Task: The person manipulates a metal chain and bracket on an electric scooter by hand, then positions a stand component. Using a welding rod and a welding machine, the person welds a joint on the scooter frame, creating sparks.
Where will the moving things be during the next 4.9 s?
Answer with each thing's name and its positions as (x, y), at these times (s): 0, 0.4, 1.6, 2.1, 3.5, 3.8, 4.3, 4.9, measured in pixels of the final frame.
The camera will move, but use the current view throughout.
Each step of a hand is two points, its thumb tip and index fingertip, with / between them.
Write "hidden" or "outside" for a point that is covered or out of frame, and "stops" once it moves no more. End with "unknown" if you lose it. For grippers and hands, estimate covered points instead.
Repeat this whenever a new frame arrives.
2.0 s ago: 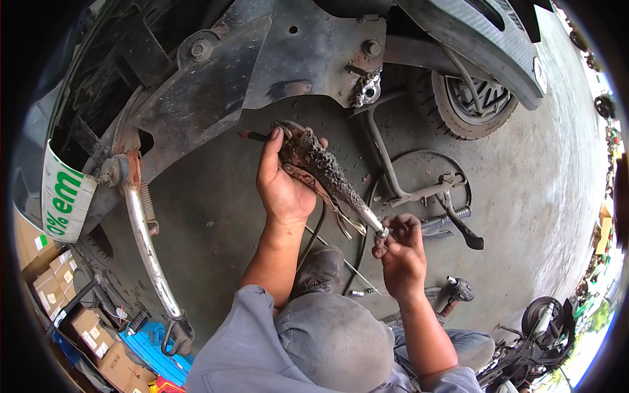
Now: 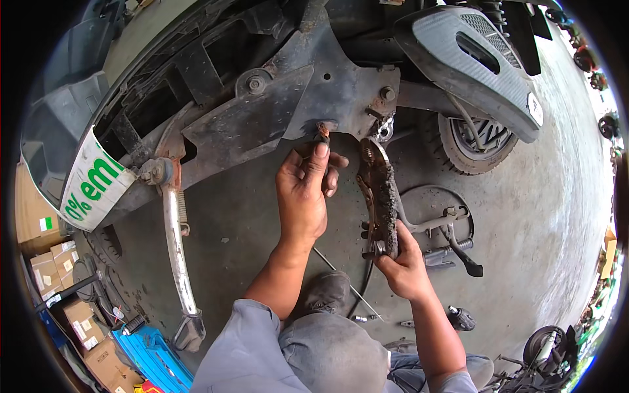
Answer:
weld-spattered locking pliers: (380, 199) (367, 188) (376, 189) (359, 179) (349, 172) (349, 180) stops
black ground cable with bare copper end: (320, 142) (309, 231) (337, 234) (331, 149) (315, 231) stops
left hand: (321, 144)/(329, 142) (331, 140)/(334, 138) (337, 154)/(340, 146) (327, 153)/(326, 141) (344, 140)/(343, 154) (339, 137)/(342, 145) (340, 136)/(333, 163) (336, 137)/(340, 140)
right hand: (380, 259)/(375, 223) (375, 247)/(374, 215) (369, 215)/(384, 169) (358, 203)/(366, 152) (342, 187)/(355, 139) (341, 220)/(359, 160) (346, 223)/(350, 163) (371, 227)/(362, 209)

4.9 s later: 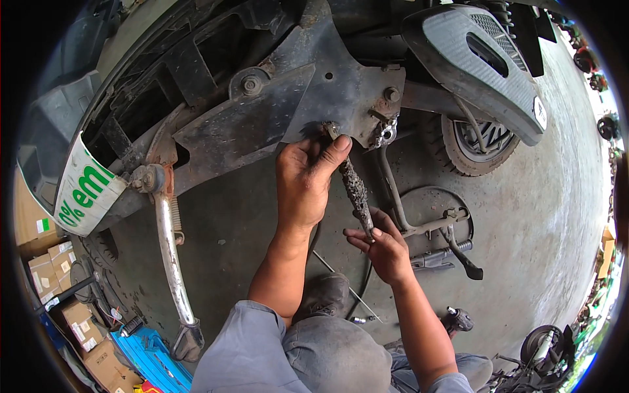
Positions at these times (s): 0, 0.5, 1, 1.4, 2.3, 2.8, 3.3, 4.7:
weld-spattered locking pliers: (353, 185) (355, 187) (353, 185) (353, 183) (352, 187) (348, 204) (353, 178) (334, 177)
black ground cable with bare copper end: (316, 239) (316, 240) (315, 239) (318, 237) hidden hidden (298, 226) (298, 226)
left hand: (342, 139)/(346, 142) (341, 135)/(339, 152) (340, 136)/(345, 142) (340, 135)/(343, 149) (362, 136)/(359, 143) (382, 144)/(356, 117) (378, 219)/(351, 190) (359, 197)/(351, 187)
right hand: (374, 230)/(365, 211) (383, 229)/(364, 236) (390, 231)/(373, 250) (344, 224)/(360, 153) (364, 234)/(360, 192) (366, 229)/(363, 209) (351, 223)/(351, 191) (329, 223)/(344, 181)

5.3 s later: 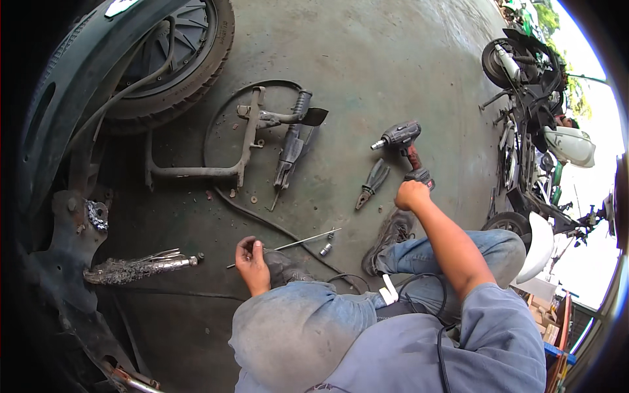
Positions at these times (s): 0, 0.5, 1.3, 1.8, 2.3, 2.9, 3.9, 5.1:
metal scooter center stand: (236, 169) (236, 169) (236, 169) (236, 169) (236, 169) (260, 165) (221, 120) (316, 21)
black welding electrode holder: (293, 145) (293, 145) (297, 155) (317, 53) (278, 101) outside (356, 71) (400, 82)
black and red cordless impact wrench: (406, 145) (403, 145) (388, 79) stops
short welding rod stub: (274, 201) (274, 201) (281, 202) (346, 105) hidden hidden (300, 35) (364, 32)
left hand: (251, 242)/(247, 237) (283, 235)/(276, 221) (270, 231)/(263, 222) (306, 349)/(292, 354) (325, 300)/(307, 306) (255, 161)/(243, 161) (236, 184)/(200, 195) (302, 82)/(273, 88)
right hand: (401, 197)/(403, 193) (406, 159)/(414, 147) (324, 149)/(296, 137) (324, 57)/(306, 66) (314, 83)/(255, 78) outside (345, 62)/(336, 79) (412, 82)/(377, 92)

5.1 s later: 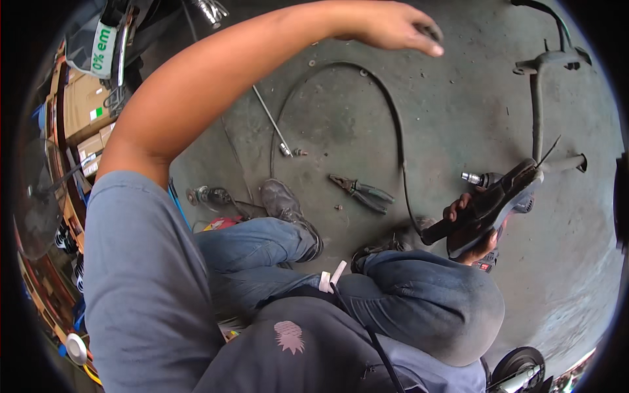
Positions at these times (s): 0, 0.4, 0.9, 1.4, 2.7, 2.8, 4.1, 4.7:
black welding electrode holder: (486, 208) (493, 142) (560, 79) (540, 120) (264, 75) (253, 76) (317, 94) (314, 62)
long welding rod: (270, 118) (270, 118) (270, 118) (270, 118) (189, 66) (214, 59) (167, 60) (109, 109)
short welding rod stub: (550, 149) (539, 37) hidden hidden outside outside outside (369, 34)
left hand: (436, 55)/(426, 37) (223, 231)/(218, 217) (259, 284)/(255, 277) (258, 242)/(255, 235) (176, 82)/(194, 71) (198, 75)/(216, 66) (143, 57)/(158, 36) (102, 92)/(89, 94)
right hand: (495, 234)/(476, 185) (516, 167)/(471, 121) unknown

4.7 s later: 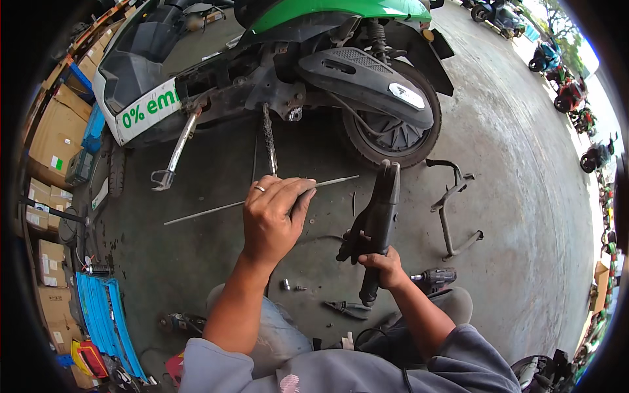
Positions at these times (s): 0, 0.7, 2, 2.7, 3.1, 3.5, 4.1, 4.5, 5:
black welding electrode holder: (378, 224) (376, 231) (363, 248) (377, 211) (375, 215) (379, 223) (371, 205) (399, 201) (386, 208)
long welding rod: (263, 199) (260, 216) (271, 104) hidden hidden hidden (293, 116) (323, 117) (330, 137)
left hand: (308, 192)/(308, 186) (324, 215)/(331, 205) (289, 240)/(284, 230) (192, 374)/(185, 384) (181, 378)/(178, 378) (186, 381)/(181, 380) (172, 299)/(167, 296) (297, 332)/(315, 301) (379, 353)/(395, 325)
right hand: (361, 261)/(351, 239) (354, 261)/(356, 256) (355, 226)/(352, 232) (370, 209)/(365, 211) (368, 213)/(364, 215) (374, 218)/(369, 220) (366, 206)/(365, 211) (386, 204)/(392, 211) (376, 214)/(381, 218)

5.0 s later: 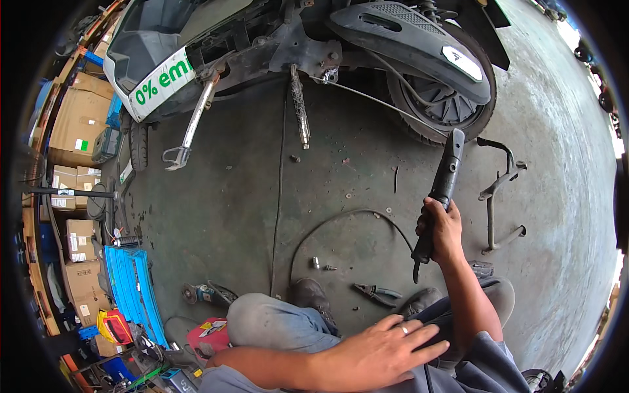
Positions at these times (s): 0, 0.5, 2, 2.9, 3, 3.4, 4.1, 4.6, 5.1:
black welding electrode holder: (441, 192) (445, 195) (453, 190) (451, 186) (444, 187) (462, 221) (469, 233) (469, 234) (444, 225)
long welding rod: (381, 101) (383, 110) (386, 108) (379, 109) (372, 107) (367, 115) (426, 153) (390, 154) (356, 155)
left hand: (404, 365)/(428, 338) (387, 317)/(405, 287) (378, 318)/(397, 286) (385, 321)/(403, 292) (381, 326)/(395, 297) (212, 319)/(220, 318) (240, 339)/(231, 334) (244, 359)/(238, 347) (248, 358)/(243, 359)
right hand: (429, 198)/(434, 203) (431, 203)/(435, 208) (434, 210)/(440, 208) (434, 204)/(441, 201) (432, 204)/(438, 203) (455, 221)/(456, 223) (464, 226)/(460, 227) (467, 226)/(464, 227) (435, 238)/(440, 238)

